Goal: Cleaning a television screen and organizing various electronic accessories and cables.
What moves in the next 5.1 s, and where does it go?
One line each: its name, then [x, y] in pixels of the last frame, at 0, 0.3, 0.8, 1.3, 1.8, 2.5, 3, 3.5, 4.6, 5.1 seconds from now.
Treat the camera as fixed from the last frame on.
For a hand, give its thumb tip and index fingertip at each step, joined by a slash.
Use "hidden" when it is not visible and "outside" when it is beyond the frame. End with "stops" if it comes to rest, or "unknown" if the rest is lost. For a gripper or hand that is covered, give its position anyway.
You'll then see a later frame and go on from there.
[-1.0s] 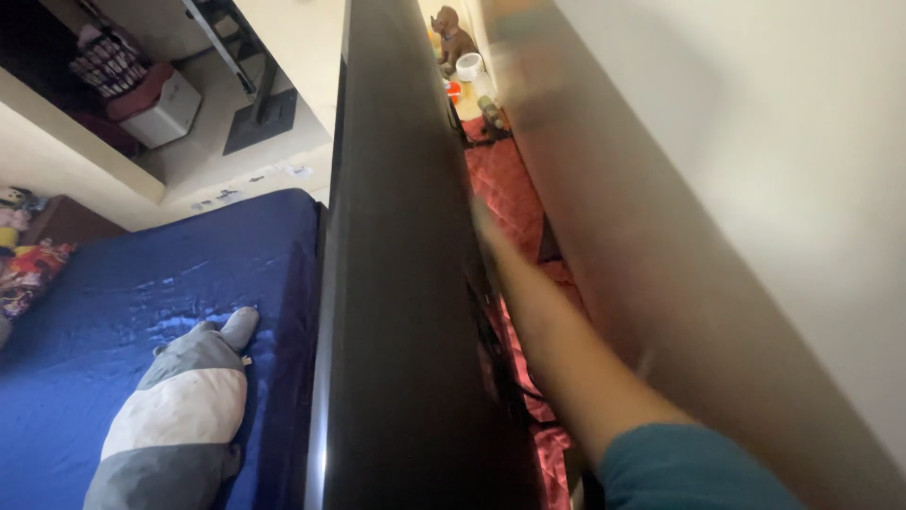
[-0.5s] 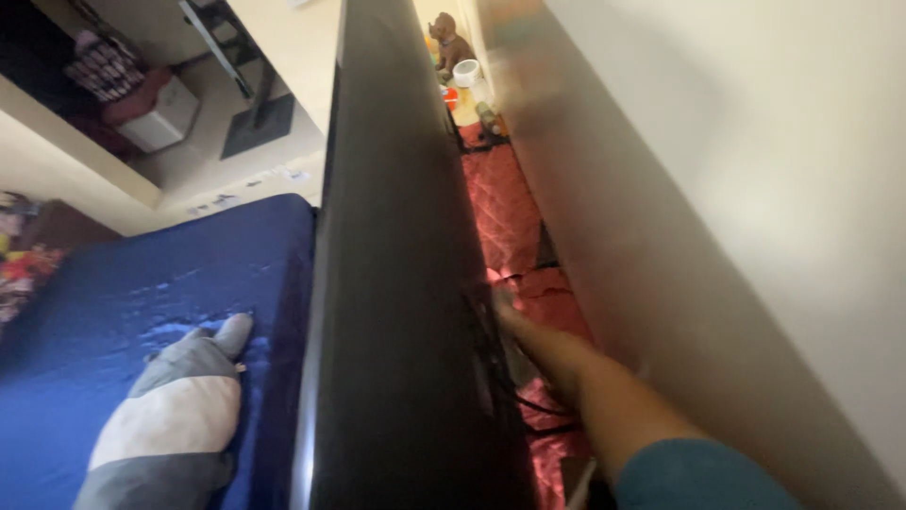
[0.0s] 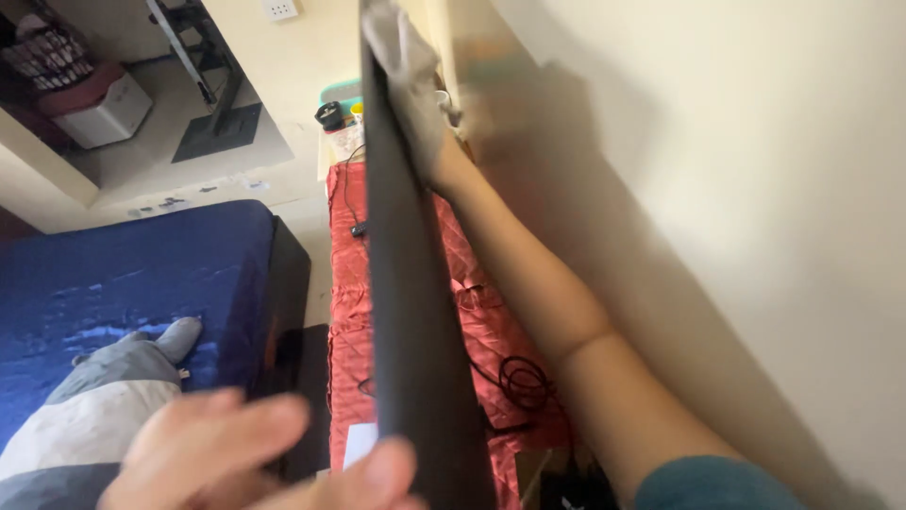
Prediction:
grey cleaning cloth: [403, 78] [487, 170] [539, 478] outside [248, 486] [338, 372] [422, 306] [425, 295] [421, 273] [427, 233]
black remote with white buttons: [360, 228] [360, 228] [360, 228] [360, 228] [360, 228] [360, 228] [360, 228] [360, 228] [371, 149] [387, 166]
black power cord with plug: [347, 181] [347, 181] [347, 181] [347, 181] [347, 181] [347, 181] [347, 181] [347, 181] [349, 149] [366, 161]
left hand: [408, 448]/[392, 423] [360, 463]/[370, 425] outside outside [208, 494]/[255, 470] [311, 364]/[334, 348] [333, 280]/[344, 276] [363, 260]/[365, 233] [363, 174]/[371, 160] [370, 191]/[386, 174]
right hand: [421, 109]/[414, 77] [471, 178]/[474, 127] [529, 482]/[519, 470] outside [309, 459]/[297, 452] [361, 351]/[353, 352] [432, 300]/[442, 284] [414, 311]/[418, 298] [413, 269]/[425, 273] [434, 220]/[450, 229]

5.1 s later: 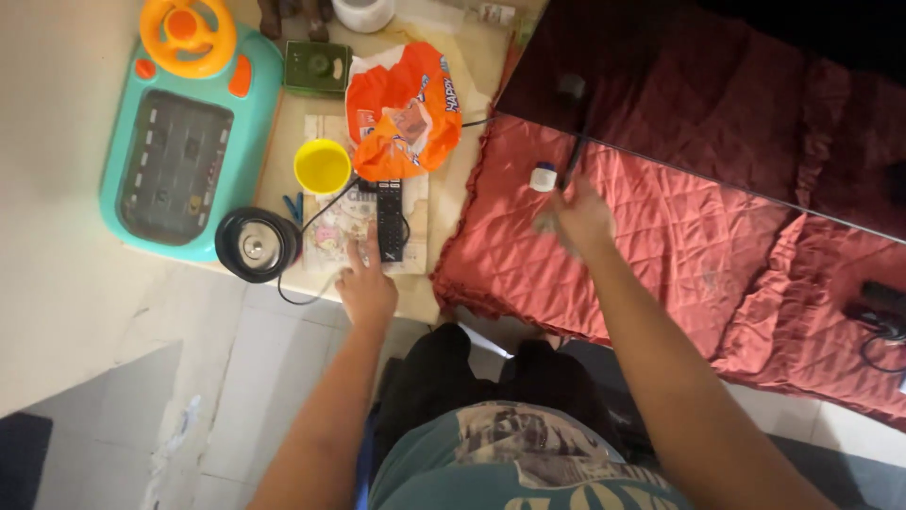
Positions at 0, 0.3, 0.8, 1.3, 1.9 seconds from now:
grey cleaning cloth: [555, 220] [514, 174] [499, 230] [658, 391] [616, 405]
left hand: [381, 276]/[371, 226] [400, 276]/[385, 231] [444, 266]/[445, 232] [508, 310]/[514, 262] [553, 366]/[560, 325]
right hand: [550, 193]/[571, 176] [493, 192]/[507, 165] [507, 193]/[482, 208] [657, 351]/[657, 363] [627, 383]/[631, 390]

